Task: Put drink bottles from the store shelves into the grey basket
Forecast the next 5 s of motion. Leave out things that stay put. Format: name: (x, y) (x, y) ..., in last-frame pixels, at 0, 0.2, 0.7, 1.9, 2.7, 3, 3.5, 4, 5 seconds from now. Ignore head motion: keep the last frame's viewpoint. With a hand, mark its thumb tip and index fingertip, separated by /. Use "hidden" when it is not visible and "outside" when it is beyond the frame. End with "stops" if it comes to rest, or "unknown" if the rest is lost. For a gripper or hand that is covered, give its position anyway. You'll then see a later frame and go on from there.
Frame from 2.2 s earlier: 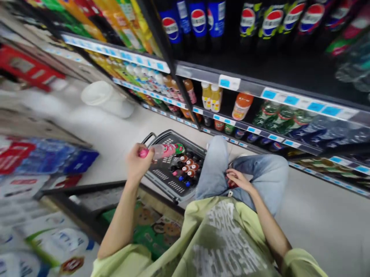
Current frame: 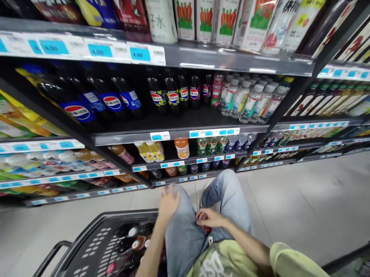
lime-label black Pepsi bottle: (172, 95) (172, 95) (172, 95) (185, 97) (198, 114) (207, 126) (209, 178) (206, 183) (197, 187)
left hand: (178, 192)/(174, 187) (183, 184)/(179, 183) (179, 182)/(178, 183) (186, 181)/(184, 182) (183, 182)/(183, 184) (182, 180)/(180, 183) (183, 180)/(180, 183) (183, 180)/(181, 182) (176, 182)/(178, 184)
right hand: (194, 226)/(197, 221) (195, 223)/(197, 219) (197, 205)/(199, 202) (180, 108)/(192, 92) unknown

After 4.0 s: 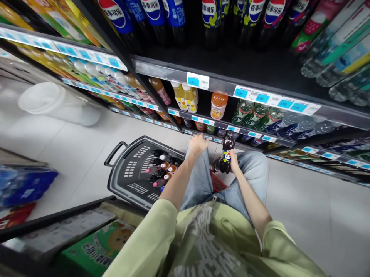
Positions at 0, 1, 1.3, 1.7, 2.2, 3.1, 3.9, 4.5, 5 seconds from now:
lime-label black Pepsi bottle: (227, 153) (216, 152) (217, 148) (216, 149) (215, 151) (211, 158) (211, 157) (212, 154) (213, 154)
left hand: (206, 138)/(203, 139) (199, 138)/(200, 140) (199, 134)/(200, 138) (199, 135)/(200, 138) (199, 134)/(200, 137) (203, 135)/(202, 140) stops
right hand: (230, 149)/(223, 154) (218, 160)/(221, 153) (224, 155)/(226, 148) (223, 155)/(225, 151) (224, 153)/(222, 155) (217, 169)/(215, 167) (215, 169)/(215, 163) (217, 166)/(222, 155) (219, 162)/(224, 153)

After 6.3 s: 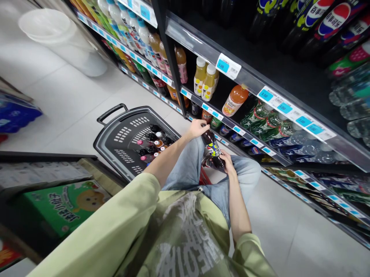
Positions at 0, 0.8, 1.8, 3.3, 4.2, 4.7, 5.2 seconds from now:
lime-label black Pepsi bottle: (213, 148) (199, 156) (117, 140) (139, 146) hidden hidden hidden
lime-label black Pepsi bottle: (265, 8) (265, 8) (265, 8) (265, 8) (265, 8) (265, 8) outside
left hand: (209, 125)/(205, 130) (192, 142)/(188, 144) (112, 133)/(107, 135) (141, 144)/(143, 139) (189, 150)/(190, 136) (232, 48)/(234, 49) outside

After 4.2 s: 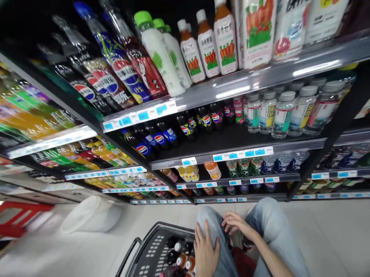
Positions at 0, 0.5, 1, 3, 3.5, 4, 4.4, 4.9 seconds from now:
lime-label black Pepsi bottle: (186, 128) (186, 128) (182, 127) (218, 220) (209, 222) (211, 221) (205, 223) (207, 221)
left hand: (213, 238)/(205, 222) (185, 159)/(187, 156) (180, 116)/(176, 113) (216, 208)/(213, 209) (192, 204)/(192, 205) (189, 201)/(189, 205) (186, 202)/(188, 206) (191, 196)/(192, 202)
right hand: (227, 221)/(224, 219) (232, 213)/(228, 211) (231, 211)/(227, 208) (223, 238)/(220, 221) (220, 243)/(219, 224) (224, 227)/(225, 234) (220, 231)/(218, 232) (219, 239)/(220, 240)

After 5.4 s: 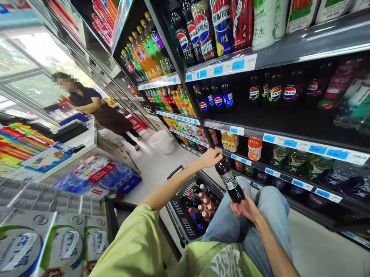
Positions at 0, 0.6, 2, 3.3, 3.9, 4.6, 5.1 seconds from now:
lime-label black Pepsi bottle: (230, 180) (227, 182) (231, 179) (210, 182) (182, 182) (187, 193) (192, 189)
left hand: (221, 154)/(219, 160) (219, 158)/(218, 162) (223, 160)/(221, 164) (194, 181)/(194, 176) (179, 184)/(179, 182) (187, 197)/(187, 193) (191, 194)/(190, 191)
right hand: (244, 188)/(231, 205) (235, 195)/(230, 194) (237, 196)/(240, 184) (239, 186)/(234, 188) (237, 186)/(237, 189) stops

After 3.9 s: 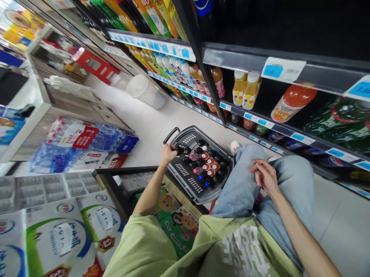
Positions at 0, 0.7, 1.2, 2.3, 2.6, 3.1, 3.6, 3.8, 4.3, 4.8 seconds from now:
lime-label black Pepsi bottle: (180, 150) (187, 156) (192, 152) (187, 157) stops
left hand: (176, 151)/(175, 149) (188, 159)/(187, 155) (191, 156)/(190, 152) (245, 174)/(250, 164) (260, 164)/(260, 147) (267, 156)/(266, 146) (267, 153)/(266, 146) (265, 150)/(263, 144) (266, 152)/(264, 145) (257, 147)/(255, 142)
right hand: (256, 163)/(253, 163) (254, 161)/(254, 163) (253, 159)/(251, 161) (261, 158)/(252, 155) (273, 154)/(265, 150) (272, 155)/(270, 153) (280, 150)/(277, 147) (343, 107)/(351, 96) outside outside

